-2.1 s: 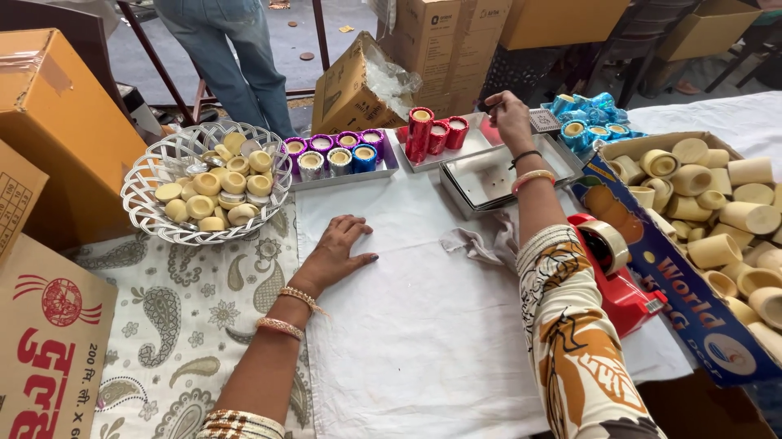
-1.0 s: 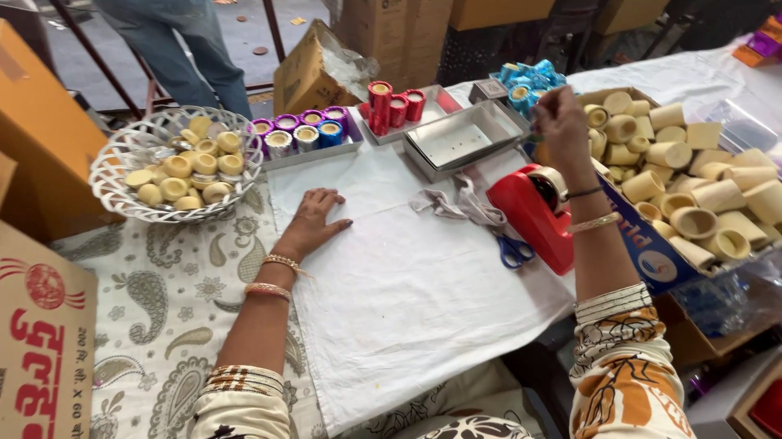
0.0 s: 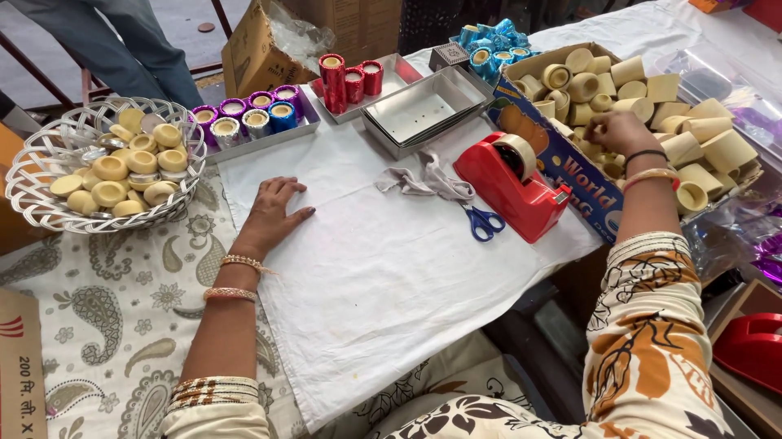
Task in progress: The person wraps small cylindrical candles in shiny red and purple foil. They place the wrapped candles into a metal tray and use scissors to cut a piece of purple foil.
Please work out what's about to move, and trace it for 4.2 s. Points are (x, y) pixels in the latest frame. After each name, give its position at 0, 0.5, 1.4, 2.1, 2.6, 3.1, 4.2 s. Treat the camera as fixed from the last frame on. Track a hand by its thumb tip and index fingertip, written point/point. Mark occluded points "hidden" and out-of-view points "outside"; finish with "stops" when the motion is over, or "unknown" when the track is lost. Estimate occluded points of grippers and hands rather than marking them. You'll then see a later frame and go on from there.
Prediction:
small cream cylindrical candle cup: (598, 129) (451, 113) (322, 193) (310, 199) (307, 197) hidden (299, 179)
white wiping rag: (425, 182) (425, 182) (324, 152) (302, 181) (313, 186) (282, 165) (396, 172)
left hand: (313, 212)/(304, 189) (330, 204)/(325, 184) (341, 212)/(328, 189) (318, 206)/(307, 181) (318, 205)/(307, 178) (283, 180)/(291, 168) (314, 195)/(292, 175)
right hand: (588, 146)/(586, 134) (466, 113)/(462, 92) (340, 160)/(341, 141) (323, 190)/(315, 179) (319, 200)/(320, 192) (298, 199)/(279, 168) (380, 177)/(394, 178)

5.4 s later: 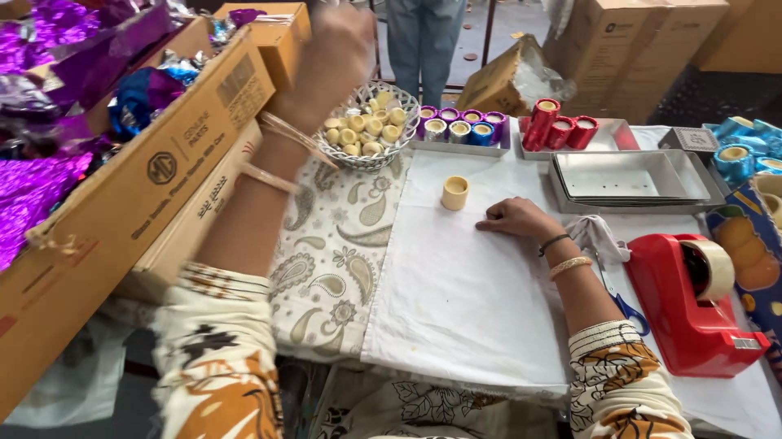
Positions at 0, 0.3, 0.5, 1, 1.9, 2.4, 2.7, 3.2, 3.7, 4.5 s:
larger purple and silver foil sheet: hidden hidden hidden hidden hidden hidden hidden (352, 62) (404, 226) (398, 217)
smaller purple and silver foil sheet: hidden hidden hidden hidden hidden hidden hidden (438, 89) (505, 235) (503, 240)
right hand: (476, 227)/(497, 230) (474, 227)/(494, 231) (469, 228)/(488, 231) (467, 230)/(488, 236) (465, 229)/(486, 235) (464, 228)/(485, 235) (462, 227)/(484, 235) (460, 201)/(480, 157) (492, 176)/(446, 173) (468, 215)/(450, 198)

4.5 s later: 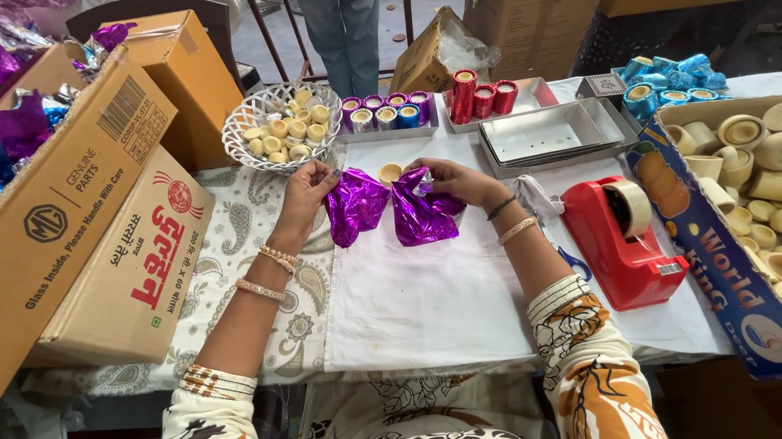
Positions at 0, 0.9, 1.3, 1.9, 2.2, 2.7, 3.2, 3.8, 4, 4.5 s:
larger purple and silver foil sheet: (354, 204) (306, 197) (385, 166) (410, 177) (403, 184) (391, 166) (399, 156) (397, 160) (401, 161) (409, 173)
smaller purple and silver foil sheet: (425, 210) (412, 239) stops
left hand: (339, 175)/(335, 177) (316, 188)/(311, 175) (386, 174)/(376, 147) (376, 171)/(381, 160) (400, 192)/(399, 169) (385, 168)/(362, 149) (392, 176)/(372, 146) (398, 180)/(380, 150) (394, 180)/(378, 149) (397, 179)/(385, 157)
right hand: (422, 192)/(402, 177) (440, 149)/(434, 149) (399, 171)/(402, 150) (421, 166)/(425, 160) (408, 179)/(412, 168) (411, 172)/(410, 149) (406, 181)/(409, 159) (411, 177)/(413, 167) (420, 164)/(424, 162) (428, 165)/(425, 153)

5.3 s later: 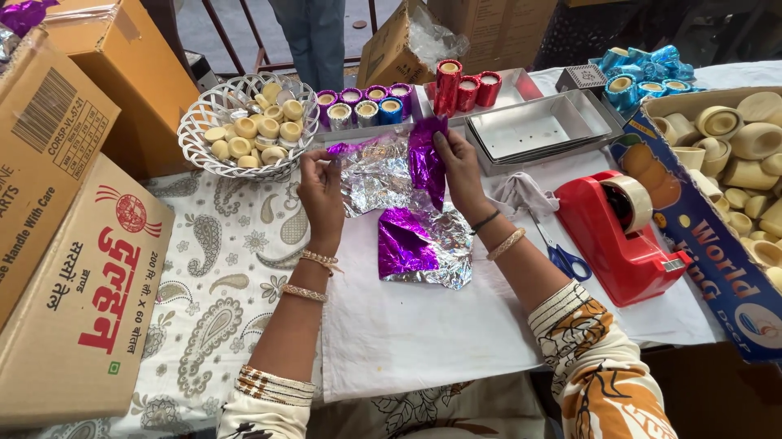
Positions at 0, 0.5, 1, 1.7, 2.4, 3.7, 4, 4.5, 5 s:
larger purple and silver foil sheet: (389, 171) (390, 170) (406, 208) (406, 201) (385, 208) (381, 182) (379, 184) (373, 179) (387, 188)
left hand: (339, 158)/(332, 158) (341, 164)/(334, 160) (380, 177)/(366, 163) (379, 189)/(389, 171) (371, 185)/(367, 156) (341, 160)/(338, 168) (337, 160)/(333, 160) (327, 156)/(322, 162) (343, 168)/(340, 167)
right hand: (437, 136)/(426, 136) (441, 140)/(447, 131) (394, 168)/(396, 163) (414, 149)/(415, 136) (412, 179)/(408, 165) (436, 137)/(439, 136) (450, 131)/(450, 129) (405, 170)/(414, 145) (423, 156)/(421, 154)

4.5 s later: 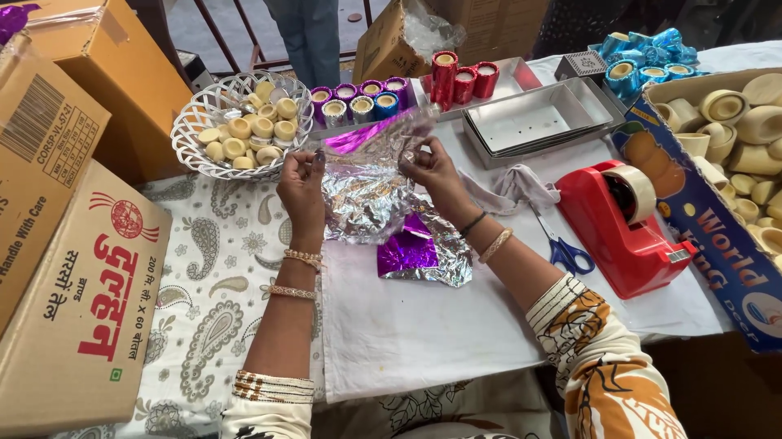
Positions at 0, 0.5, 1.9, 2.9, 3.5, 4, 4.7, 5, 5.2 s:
larger purple and silver foil sheet: (370, 177) (385, 186) (380, 198) (383, 195) (390, 191) (387, 194) (383, 197) (382, 195) (376, 195)
left hand: (323, 156)/(318, 161) (340, 167)/(336, 166) (333, 179)/(345, 178) (356, 187)/(337, 149) (349, 179)/(334, 153) (336, 180)/(334, 161) (339, 174)/(340, 166) (333, 172)/(340, 169) (316, 171)/(328, 169)
right hand: (403, 167)/(411, 142) (420, 152)/(418, 150) (408, 164)/(411, 145) (412, 158)/(412, 145) (421, 147)/(419, 141) (420, 149)/(418, 143) (416, 155)/(414, 146) stops

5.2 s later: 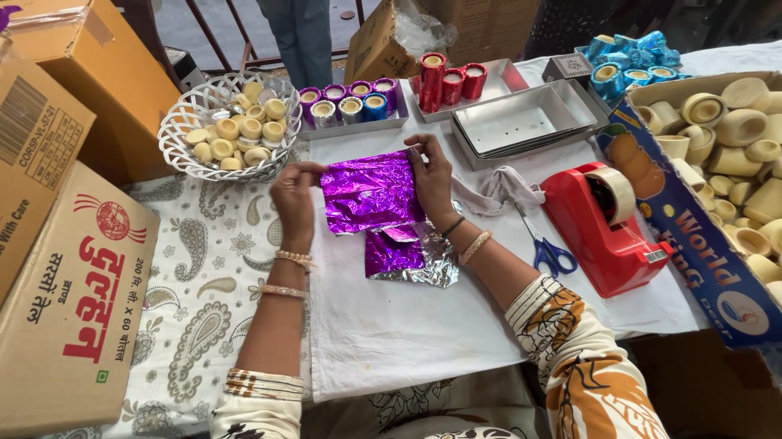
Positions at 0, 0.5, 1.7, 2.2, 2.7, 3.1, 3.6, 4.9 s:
blue-handled scissors: (544, 248) (544, 248) (544, 248) (537, 255) (484, 211) (446, 179) (446, 174) (437, 170)
left hand: (311, 167)/(323, 166) (382, 153)/(375, 150) (379, 156)/(372, 158) (381, 162)/(378, 154) (370, 161)/(372, 156) (367, 162)/(369, 156) (359, 153)/(360, 148) (379, 167)/(379, 158)
right hand: (410, 149)/(409, 142) (404, 146)/(400, 139) (529, 195)/(536, 194) (544, 272)/(547, 236) (501, 232)/(485, 197) (467, 180)/(440, 177) (476, 174)/(445, 180) (461, 180)/(436, 175)

